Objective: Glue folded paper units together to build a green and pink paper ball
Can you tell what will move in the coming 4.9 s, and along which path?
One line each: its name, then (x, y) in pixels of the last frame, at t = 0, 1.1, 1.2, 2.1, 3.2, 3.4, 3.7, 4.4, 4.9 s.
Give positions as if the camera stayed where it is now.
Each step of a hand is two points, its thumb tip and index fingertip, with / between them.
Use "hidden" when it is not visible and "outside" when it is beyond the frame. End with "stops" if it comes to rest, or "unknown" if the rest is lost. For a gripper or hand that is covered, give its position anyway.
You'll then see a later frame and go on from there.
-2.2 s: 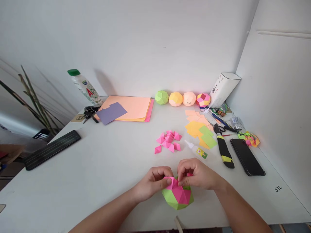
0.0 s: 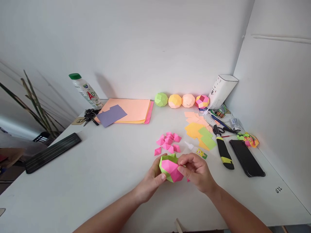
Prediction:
green and pink partly built paper ball: (171, 168) (168, 168) (169, 167) (164, 169) (157, 163) stops
pink folded paper unit: (189, 180) hidden hidden (191, 175) (172, 165) stops
left hand: (165, 173)/(169, 155) (167, 171)/(162, 148) (164, 166)/(163, 149) (161, 160)/(169, 155) (149, 152)/(168, 156) (149, 152)/(167, 157) (151, 153)/(169, 161) (150, 152)/(167, 156) (149, 152)/(165, 154)
right hand: (180, 168)/(182, 166) (173, 176)/(171, 164) (173, 174)/(172, 161) (195, 173)/(190, 174) (174, 167)/(171, 165) (173, 168)/(172, 165) (173, 167)/(173, 166) (197, 156)/(195, 149) (196, 154)/(197, 145)

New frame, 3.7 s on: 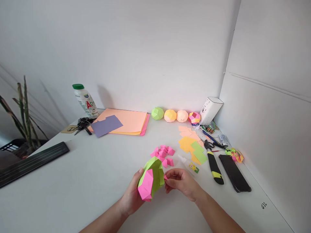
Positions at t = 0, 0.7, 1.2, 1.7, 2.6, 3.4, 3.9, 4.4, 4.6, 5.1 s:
green and pink partly built paper ball: (151, 179) (150, 178) (150, 177) (150, 178) (151, 180) (150, 180) (151, 181) (151, 181) (152, 180) (155, 187)
small white glue bottle: (189, 164) (186, 161) (188, 163) (185, 168) (187, 169) (189, 169) (189, 170) (189, 167) (189, 160) (182, 154)
left hand: (146, 166)/(162, 174) (144, 165)/(160, 169) (143, 164)/(159, 167) (143, 165)/(160, 168) (144, 166)/(161, 169) (144, 167)/(160, 169) (145, 168)/(161, 170) (144, 168)/(161, 170) (146, 169)/(162, 171) (150, 181)/(162, 170)
right hand: (166, 181)/(166, 180) (189, 170)/(187, 163) (188, 166)/(189, 157) (184, 170)/(185, 162) (185, 172)/(186, 164) (184, 171)/(186, 164) (185, 173)/(185, 166) (189, 163)/(188, 161) (195, 152)/(191, 155) (183, 161)/(193, 164)

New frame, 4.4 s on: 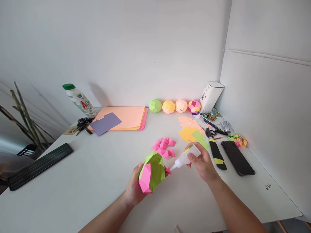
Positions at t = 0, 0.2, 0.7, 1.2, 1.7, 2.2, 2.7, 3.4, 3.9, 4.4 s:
green and pink partly built paper ball: (152, 173) (152, 172) (156, 179) (153, 175) (148, 172) (156, 175) (158, 178) stops
small white glue bottle: (187, 157) (188, 150) (181, 145) (184, 150) (188, 152) stops
pink folded paper unit: (168, 172) (168, 170) (168, 170) (168, 172) (167, 169) (173, 166) (170, 173) (170, 177) stops
left hand: (144, 161)/(161, 161) (146, 162)/(162, 163) (149, 173)/(162, 162) (146, 167)/(163, 163) (140, 158)/(158, 158) (148, 166)/(163, 161) (154, 172)/(163, 159) stops
right hand: (188, 153)/(188, 150) (195, 141)/(191, 145) (184, 151)/(194, 154) (189, 155)/(190, 160) (167, 176)/(166, 172) (176, 165)/(176, 169) (172, 169)/(172, 176) (169, 171)/(172, 178) (170, 173)/(172, 180) (170, 173)/(172, 180)

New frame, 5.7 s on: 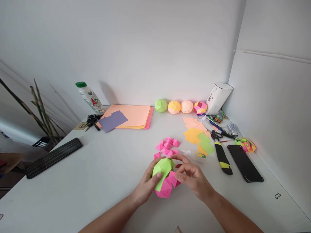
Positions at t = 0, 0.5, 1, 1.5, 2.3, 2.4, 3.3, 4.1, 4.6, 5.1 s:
green and pink partly built paper ball: (164, 178) (165, 178) (165, 180) (166, 184) (166, 186) (165, 186) (167, 188) (167, 189) (167, 187) (169, 202)
pink folded paper unit: (174, 179) (173, 179) (173, 179) (173, 182) (173, 183) (172, 181) (175, 184) (176, 186) (174, 182) (175, 186)
left hand: (160, 171)/(164, 159) (162, 171)/(166, 159) (162, 171)/(167, 159) (165, 187)/(169, 163) (168, 184)/(171, 169) (168, 182)/(171, 168) (164, 197)/(172, 164) (168, 197)/(174, 168) (167, 180)/(174, 168) (169, 186)/(168, 189)
right hand: (175, 173)/(177, 181) (174, 174)/(177, 181) (174, 174)/(175, 179) (174, 175)/(176, 181) (174, 179)/(174, 182) (175, 179)/(172, 178) (175, 180)/(179, 185) (174, 182)/(178, 185) (173, 179)/(176, 183) (171, 188)/(175, 190)

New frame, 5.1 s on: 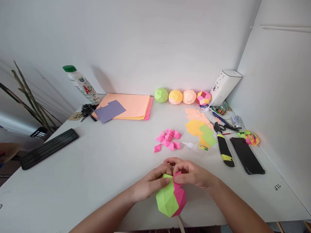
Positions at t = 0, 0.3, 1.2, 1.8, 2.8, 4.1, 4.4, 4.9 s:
green and pink partly built paper ball: (171, 195) (168, 201) (168, 201) (169, 181) (172, 181) (174, 185) stops
pink folded paper unit: (177, 179) (176, 185) (176, 185) (169, 168) (167, 172) stops
left hand: (171, 179)/(170, 182) (173, 178)/(163, 183) (174, 178)/(163, 183) (163, 166)/(161, 174) (168, 173)/(170, 179) (172, 188)/(172, 186) (173, 179)/(170, 184) (171, 172)/(169, 184)
right hand: (174, 182)/(178, 183) (173, 188)/(178, 188) (172, 188)/(177, 188) (180, 162)/(179, 167) (174, 172)/(179, 177) (173, 175)/(178, 181) stops

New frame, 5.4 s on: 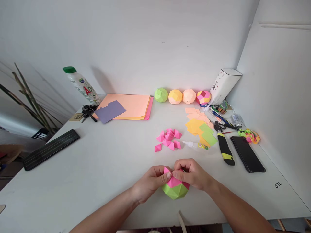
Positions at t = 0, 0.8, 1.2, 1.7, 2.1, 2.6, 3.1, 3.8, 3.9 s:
green and pink partly built paper ball: (175, 184) (174, 186) (174, 185) (173, 187) (174, 170) (175, 171) (173, 167) stops
pink folded paper unit: (167, 173) (167, 173) (168, 171) (172, 171) (175, 160) (176, 162) (177, 158) stops
left hand: (173, 173)/(172, 183) (172, 171)/(173, 184) (172, 176)/(175, 180) (171, 172)/(175, 171) (176, 185)/(170, 154) (176, 184)/(172, 157) (179, 188)/(166, 152) (169, 179)/(169, 152) (169, 179)/(169, 152)
right hand: (172, 173)/(180, 178) (172, 170)/(180, 178) (173, 165)/(181, 175) (174, 180)/(176, 180) (173, 165)/(173, 169) (172, 169)/(174, 173) (175, 164)/(172, 166) stops

